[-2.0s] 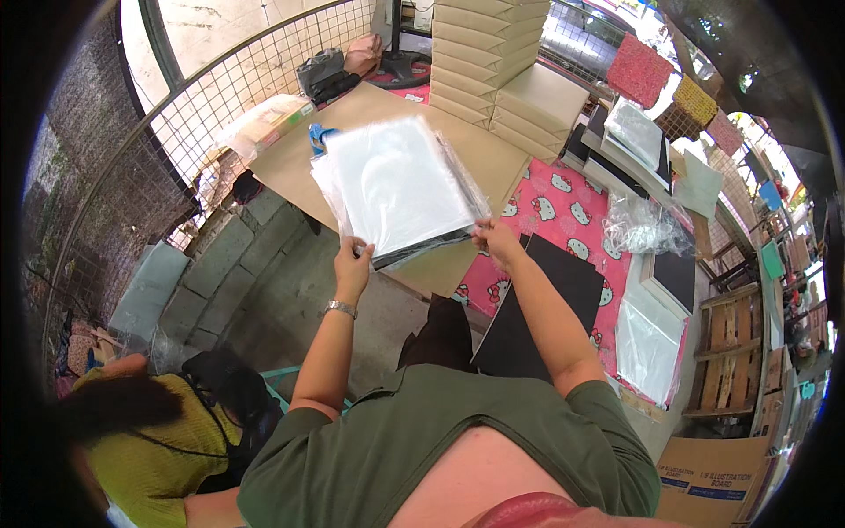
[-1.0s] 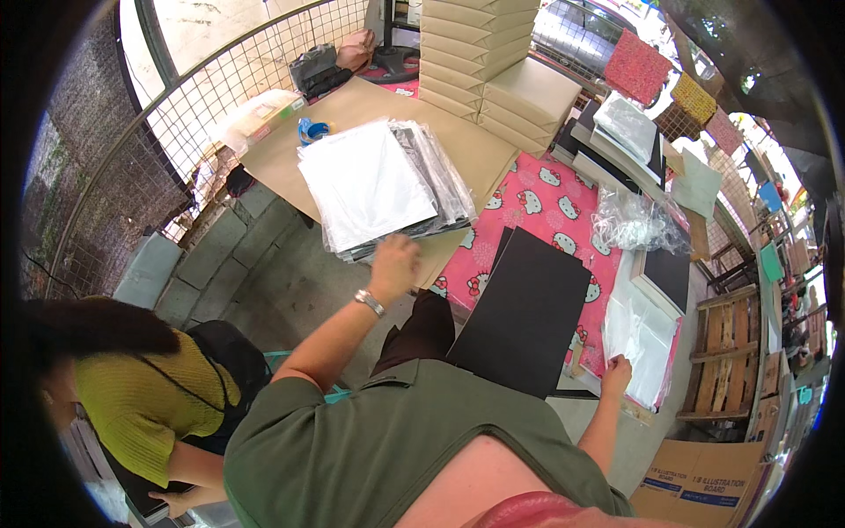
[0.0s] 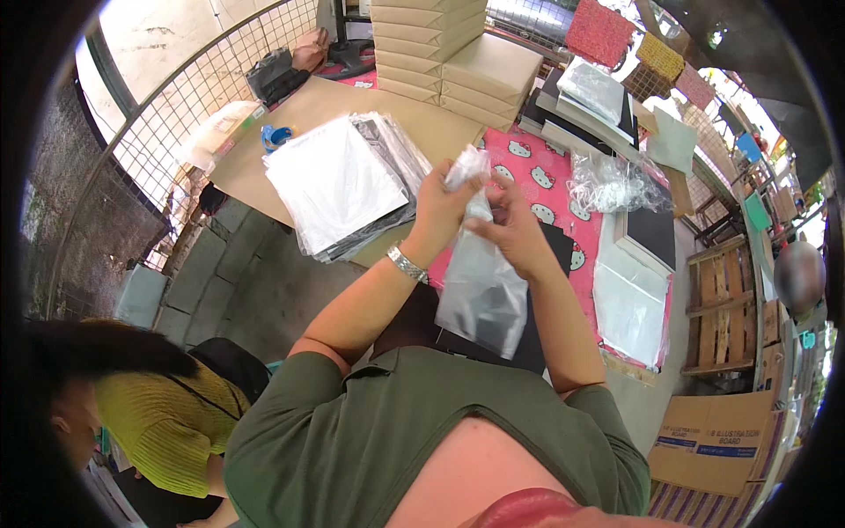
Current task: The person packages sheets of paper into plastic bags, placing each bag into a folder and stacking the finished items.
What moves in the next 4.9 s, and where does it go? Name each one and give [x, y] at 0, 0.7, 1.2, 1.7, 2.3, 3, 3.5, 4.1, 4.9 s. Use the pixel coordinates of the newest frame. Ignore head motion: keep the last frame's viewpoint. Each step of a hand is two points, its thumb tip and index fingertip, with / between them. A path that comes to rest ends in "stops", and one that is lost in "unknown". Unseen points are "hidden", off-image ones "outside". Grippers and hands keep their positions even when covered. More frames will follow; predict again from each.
clear plastic bag: [481, 271] [471, 235] [427, 236] [485, 227] [485, 249] [508, 281] [508, 265] [562, 245] [539, 255]
clear plastic bag: hidden hidden hidden hidden hidden hidden [419, 306] [449, 304] [437, 294]
left hand: [482, 182]/[476, 174] [472, 208]/[482, 197] [455, 186]/[448, 171] [465, 176]/[461, 165] [468, 190]/[470, 191] [429, 284]/[443, 265] [454, 230]/[464, 236] [470, 252]/[472, 249] [464, 222]/[470, 226]
right hand: [489, 209]/[496, 184] [508, 184]/[508, 174] [497, 161]/[492, 167] [515, 175]/[511, 188] [519, 173]/[514, 183] [604, 228]/[578, 223] [563, 280]/[550, 284] [597, 248]/[587, 238] [578, 275]/[571, 258]

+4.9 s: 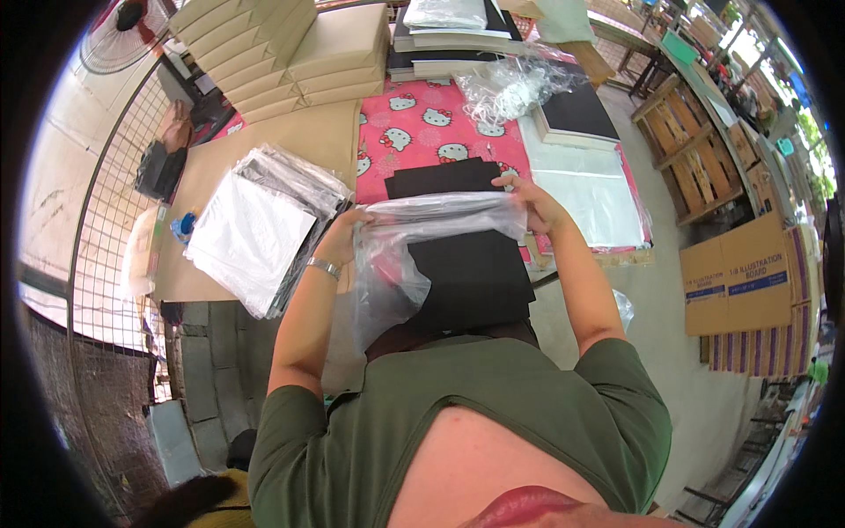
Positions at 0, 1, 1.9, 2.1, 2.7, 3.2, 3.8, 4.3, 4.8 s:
clear plastic bag: [442, 215] [427, 152] [428, 113] [450, 126] [454, 279] [462, 330] [437, 161] [271, 195] [228, 245]
black and white board sheet: [462, 257] [443, 228] [428, 113] [449, 123] [457, 280] [464, 331] [439, 160] [275, 199] [231, 248]
clear plastic bag: [385, 290] [360, 246] [425, 190] [398, 196] [396, 324] [368, 370] [408, 276] [379, 307] [323, 294]
left hand: [372, 211]/[381, 210] [370, 154]/[370, 162] [354, 124]/[363, 120] [349, 156]/[360, 151] [366, 263]/[377, 264] [378, 275]/[379, 267] [396, 249]/[393, 245] [301, 272]/[296, 273] [327, 272]/[314, 247]
right hand: [512, 200]/[496, 186] [510, 129]/[513, 130] [507, 132]/[505, 124] [540, 142]/[533, 130] [533, 258]/[525, 254] [536, 263]/[534, 244] [498, 240]/[500, 226] [367, 182]/[370, 168] [334, 265]/[318, 243]

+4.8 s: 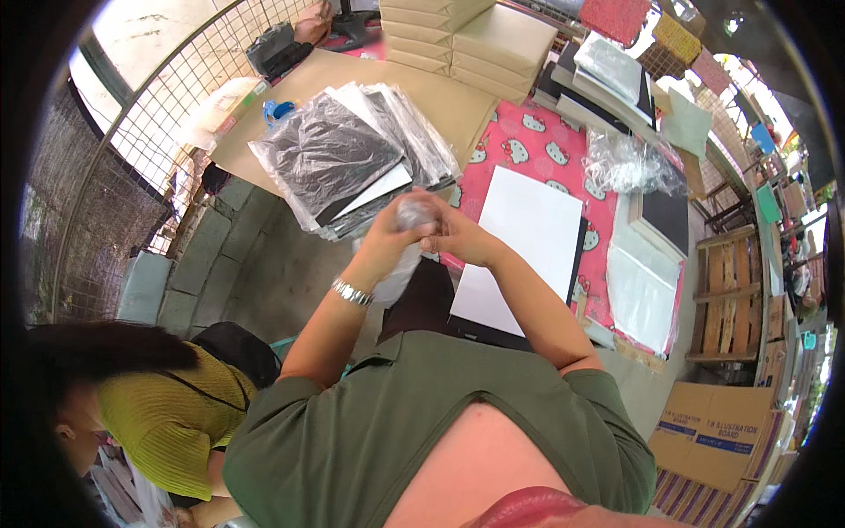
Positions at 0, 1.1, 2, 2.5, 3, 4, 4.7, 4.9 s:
clear plastic bag: [403, 244] [517, 261] [533, 193] [577, 133] [544, 275] [508, 145] [350, 146] [340, 154]
white-faced board sheet: [520, 251] [520, 251] [513, 262] [550, 201] [542, 275] [507, 148] [351, 149] [342, 157]
left hand: [420, 227]/[419, 199] [459, 191]/[484, 199] [477, 164]/[478, 165] [513, 85]/[516, 95] [472, 233]/[475, 239] [449, 227]/[449, 223] [328, 195]/[292, 193] [322, 198]/[292, 187]
right hand: [427, 225]/[422, 198] [580, 264]/[570, 263] [576, 196]/[576, 188] [650, 153]/[642, 141] [600, 279]/[594, 271] [540, 231]/[551, 217] [603, 324]/[612, 318] [596, 335]/[612, 327]

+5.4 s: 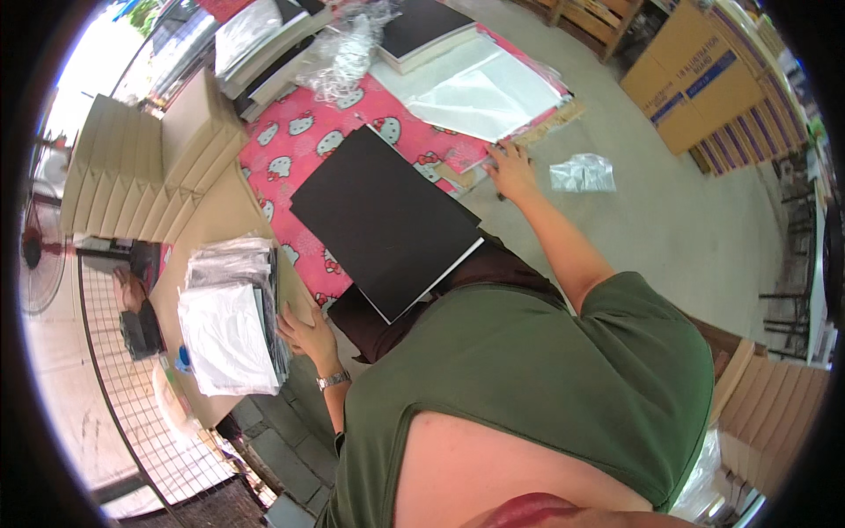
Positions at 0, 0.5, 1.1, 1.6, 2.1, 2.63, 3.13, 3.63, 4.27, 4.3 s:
crumpled clear plastic bag: [582, 174] [582, 174] [582, 174] [582, 174] [582, 174] [576, 178] [565, 172] [597, 100] [413, 224] [407, 230]
black and white board sheet: [387, 222] [390, 219] [377, 198] [366, 170] stops
left hand: [316, 305]/[285, 301] [390, 302]/[388, 301] [357, 251]/[325, 238] [554, 83]/[552, 65] [553, 94]/[550, 92] [567, 92]/[553, 91] [556, 92]/[555, 89] [592, 79]/[586, 87] [385, 225]/[357, 173] [381, 235]/[352, 180]
right hand: [491, 167]/[492, 146] [496, 146]/[515, 122] [479, 148]/[505, 118] [495, 163]/[508, 130] [606, 199]/[608, 200] [601, 168]/[610, 170] [570, 177]/[569, 178] [611, 101]/[592, 84] [439, 183]/[421, 153] [421, 194]/[404, 168]

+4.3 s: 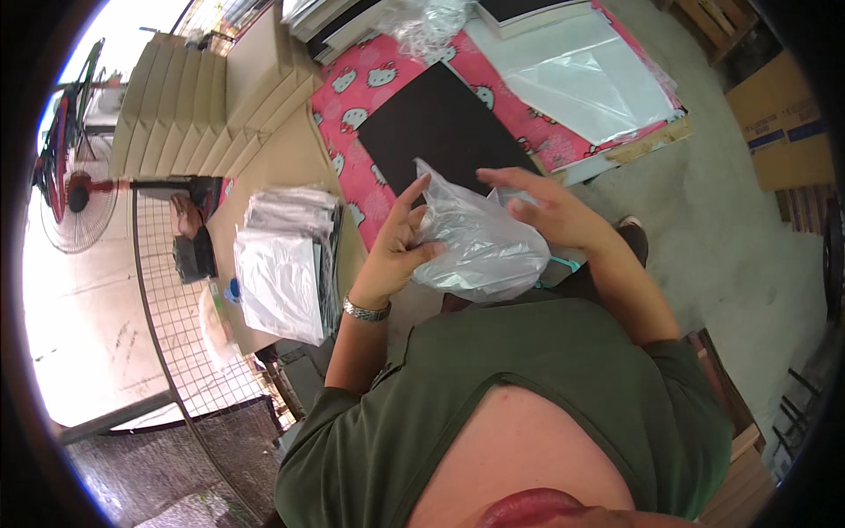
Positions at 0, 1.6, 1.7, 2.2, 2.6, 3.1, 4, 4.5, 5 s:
crumpled clear plastic bag: [478, 243] [436, 260] [436, 260] [427, 270] [417, 261] [407, 279] [420, 255] [438, 261] [411, 302]
left hand: [448, 253]/[426, 179] [393, 262]/[392, 249] [394, 265]/[392, 253] [382, 270]/[370, 278] [379, 256]/[362, 263] [371, 265]/[359, 239] [387, 245]/[387, 223] [400, 256]/[391, 228] [356, 289]/[365, 282]
right hand: [500, 214]/[487, 178] [417, 255]/[411, 242] [418, 255]/[414, 246] [407, 260]/[400, 242] [400, 240]/[400, 238] [379, 241]/[377, 231] [408, 222]/[407, 223] [412, 221]/[411, 220] [428, 301]/[430, 302]

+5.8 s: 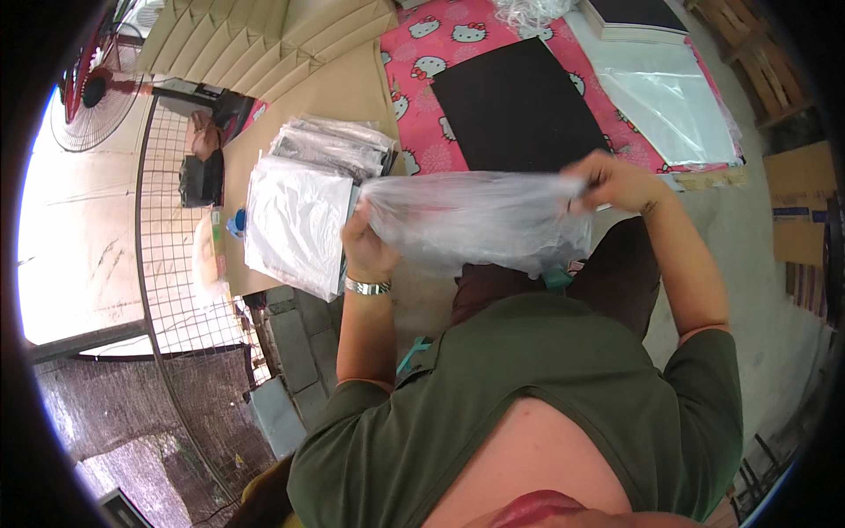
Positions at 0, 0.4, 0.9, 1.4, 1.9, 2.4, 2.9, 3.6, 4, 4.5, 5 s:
crumpled clear plastic bag: [473, 215] [494, 200] [520, 139] [508, 191] [490, 96] [492, 95] [482, 83] [493, 102] [534, 187] [546, 223] [490, 100]
black and white board sheet: [520, 116] [520, 116] [520, 116] [522, 168] [514, 187] [521, 188] [507, 188] [539, 158] [547, 195] [553, 226] [494, 104]
crumpled clear plastic bag: hidden [517, 263] [495, 233] [482, 261] [440, 210] [448, 209] [440, 198] [385, 248] [484, 239] [492, 210] [498, 185]
left hand: [386, 211]/[405, 192] [406, 194]/[431, 176] [453, 150]/[456, 148] [437, 193]/[439, 194] [415, 107]/[417, 110] [419, 108]/[420, 116] [408, 92]/[411, 101] [333, 137]/[358, 131] [412, 170]/[419, 165] [438, 179]/[444, 160] [416, 145]/[412, 145]
right hand: [575, 176]/[566, 179] [581, 163]/[570, 156] [573, 112]/[580, 104] [570, 166]/[579, 156] [549, 75]/[542, 65] [540, 78]/[543, 77] [537, 63]/[541, 62] [671, 62]/[638, 45] [657, 167]/[640, 146] [611, 171]/[611, 145] [570, 135]/[568, 115]

